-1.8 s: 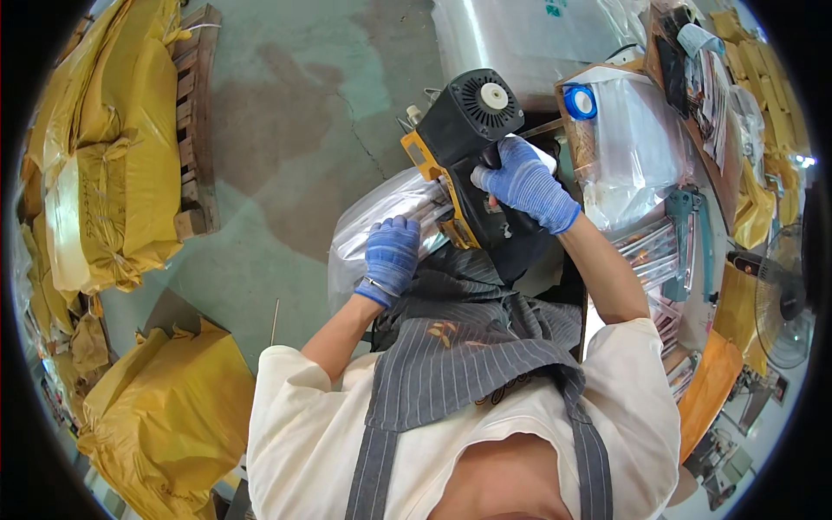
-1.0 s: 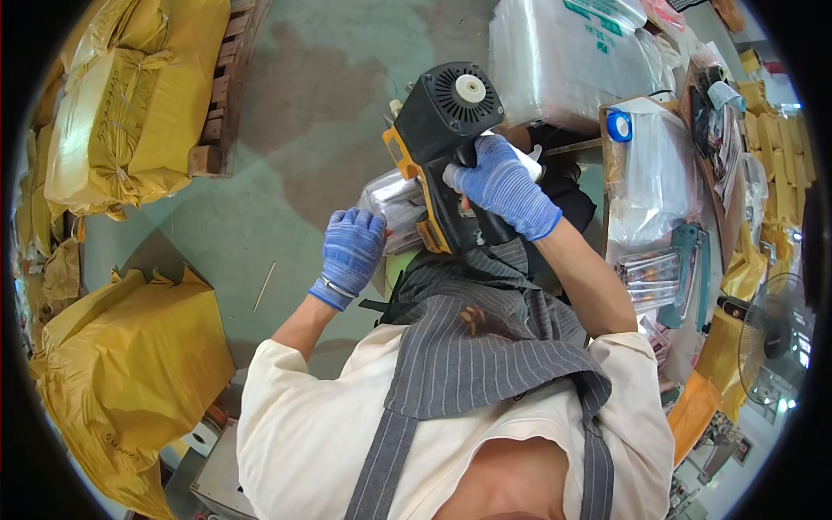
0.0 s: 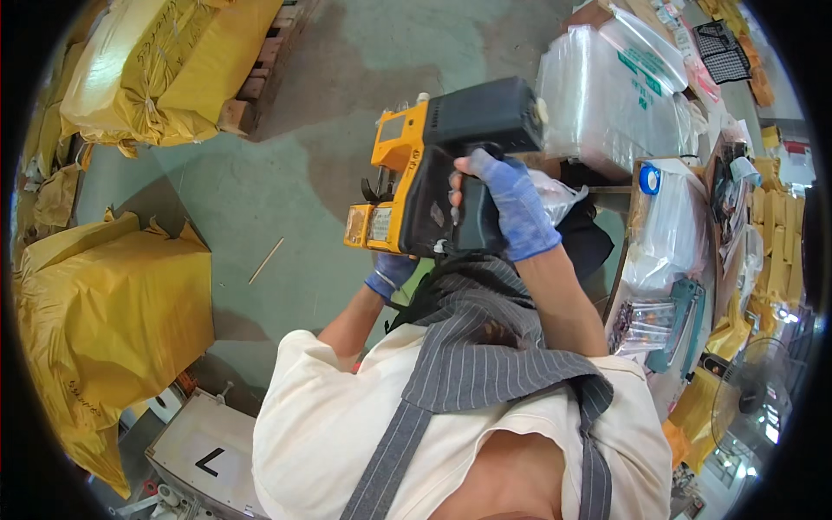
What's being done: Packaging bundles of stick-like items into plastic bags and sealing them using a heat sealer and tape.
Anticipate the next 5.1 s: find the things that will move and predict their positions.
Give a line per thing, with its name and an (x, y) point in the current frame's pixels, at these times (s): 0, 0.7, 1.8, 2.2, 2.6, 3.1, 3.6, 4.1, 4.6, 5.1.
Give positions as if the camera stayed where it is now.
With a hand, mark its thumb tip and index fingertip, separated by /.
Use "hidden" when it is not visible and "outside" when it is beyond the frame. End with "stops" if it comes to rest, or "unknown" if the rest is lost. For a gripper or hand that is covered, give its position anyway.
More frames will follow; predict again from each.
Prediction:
yellow and black portable bag stitcher: (435, 169) (626, 162) (574, 168) stops
large clear sack of packed bundles: (546, 198) (492, 210) (600, 245) stops
bundle of sleeved sticks: hidden hidden (612, 431) (614, 397) (619, 387) (656, 423) (605, 381) (603, 344) (611, 338) (613, 337)
clear plastic bag: hidden hidden hidden hidden hidden hidden (681, 258) (689, 257) (686, 273) (689, 294)
left hand: (414, 234)/(418, 216) (415, 220)/(414, 236) (627, 337)/(634, 336) (624, 395)/(634, 366) (632, 399)/(630, 385) (657, 419)/(658, 413) (637, 316)/(633, 313) (654, 282)/(649, 283) (657, 267)/(659, 263) (634, 293)/(655, 307)
right hand: (466, 159)/(465, 168) (633, 175)/(636, 165) (607, 482)/(605, 491) (624, 410)/(620, 423) (633, 400)/(628, 388) (649, 423)/(665, 435) (638, 377)/(633, 364) (644, 315)/(635, 308) (649, 308)/(640, 309) (660, 312)/(661, 297)

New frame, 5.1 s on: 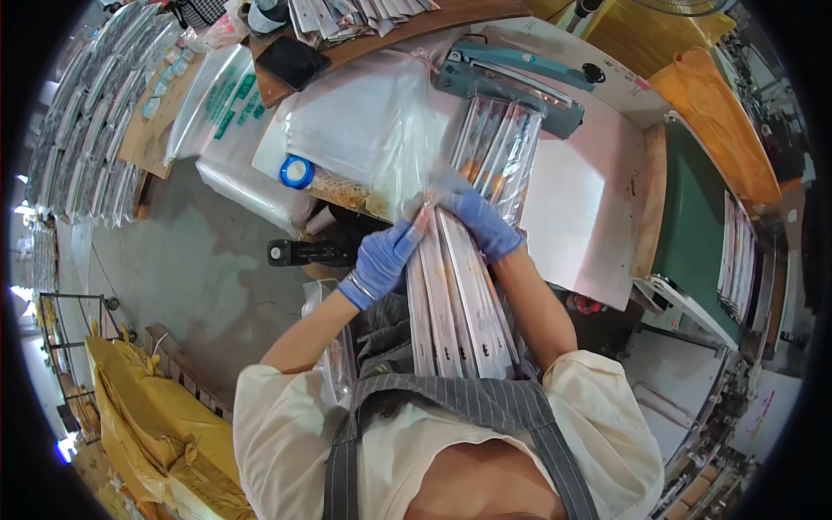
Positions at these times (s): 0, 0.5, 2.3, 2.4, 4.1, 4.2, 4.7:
bundle of sleeved sticks: (452, 296) (481, 282) (522, 169) (510, 160) (439, 134) stops
clear plastic bag: (410, 149) (481, 254) (524, 162) (512, 153) (442, 130) stops
bundle of sleeved sticks: hidden (709, 216) (709, 216) (709, 216) (709, 216) (709, 216) (665, 218)
left hand: (412, 236)/(432, 207) (450, 312)/(494, 290) (523, 117)/(518, 109) (518, 115)/(512, 108) (423, 125)/(416, 102) (479, 146)/(478, 126) (592, 189)/(595, 160)
right hand: (439, 200)/(431, 175) (517, 308)/(518, 298) (569, 38)/(568, 37) (576, 54)/(575, 53) (510, 148)/(529, 145) (634, 156)/(653, 154) (739, 273)/(739, 282)

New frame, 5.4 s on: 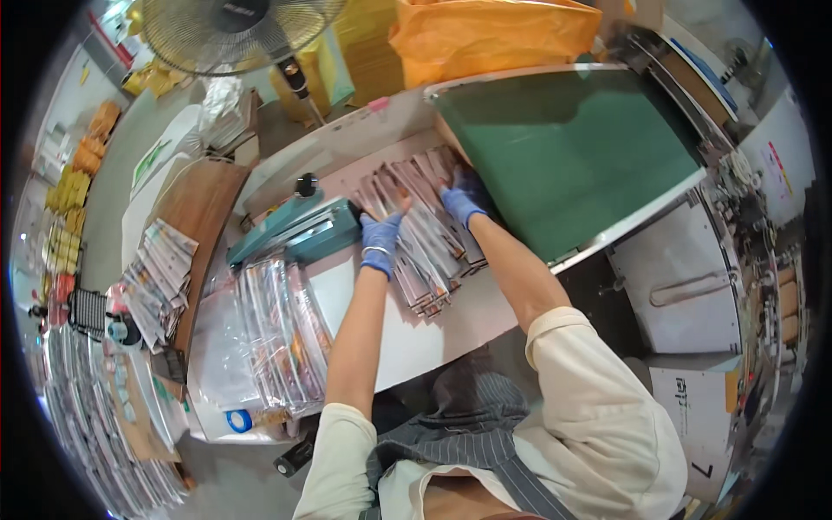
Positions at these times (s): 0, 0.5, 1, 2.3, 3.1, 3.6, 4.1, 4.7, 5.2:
large clear sack of packed bundles: (332, 489) (332, 489) (332, 489) (332, 489) (332, 489) hidden hidden (378, 518) (380, 513)
bundle of sleeved sticks: (419, 231) (372, 245) (344, 343) (382, 433) (336, 328) (322, 301) (301, 335) (270, 459) (270, 459)
clear plastic bag: hidden hidden hidden (358, 443) (311, 317) (313, 296) (295, 332) (267, 459) (267, 459)
teal heat sealer: (296, 230) (296, 230) (296, 230) (296, 230) (296, 230) (252, 240) (297, 240) (232, 309) (232, 309)
left hand: (402, 203)/(367, 204) (396, 312)/(322, 238) (369, 367)/(330, 289) (370, 428)/(356, 397) (392, 319)/(337, 278) (282, 260)/(290, 257) (308, 319)/(266, 309) outside (384, 501)/(354, 509)
right hand: (426, 183)/(447, 175) (388, 288)/(383, 234) (371, 385)/(333, 310) (469, 411)/(451, 390) (301, 240)/(299, 231) (231, 191)/(232, 182) (317, 195)/(317, 191) (278, 445)/(260, 438) (320, 453)/(315, 447)

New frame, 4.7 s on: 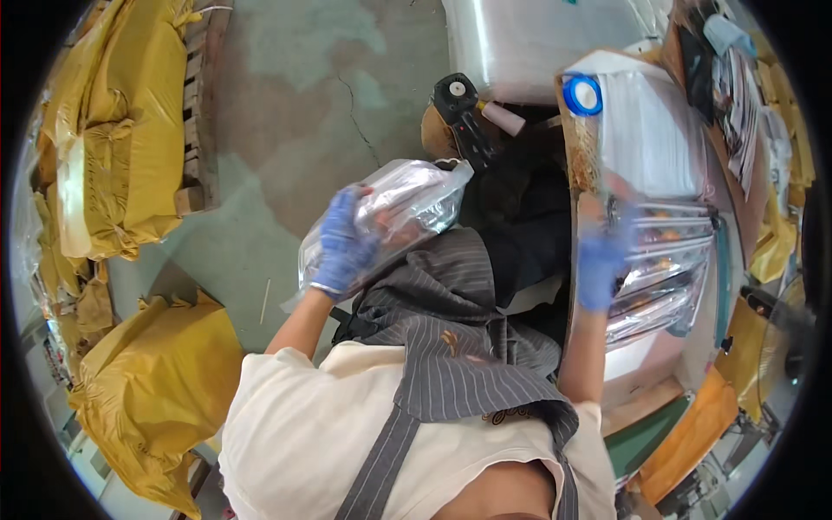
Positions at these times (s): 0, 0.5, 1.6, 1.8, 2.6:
yellow and black portable bag stitcher: (465, 120) (474, 118) (650, 353) (642, 380) (637, 358)
large clear sack of packed bundles: (386, 224) (383, 214) (410, 187) stops
left hand: (390, 220)/(376, 192) (424, 252)/(409, 190) (455, 243)/(458, 238) (611, 288)/(628, 286) (676, 295)/(683, 292)
right hand: (603, 204)/(624, 188) (475, 139)/(482, 132) (614, 401)/(637, 380) (603, 412)/(624, 396) (593, 374)/(608, 367)

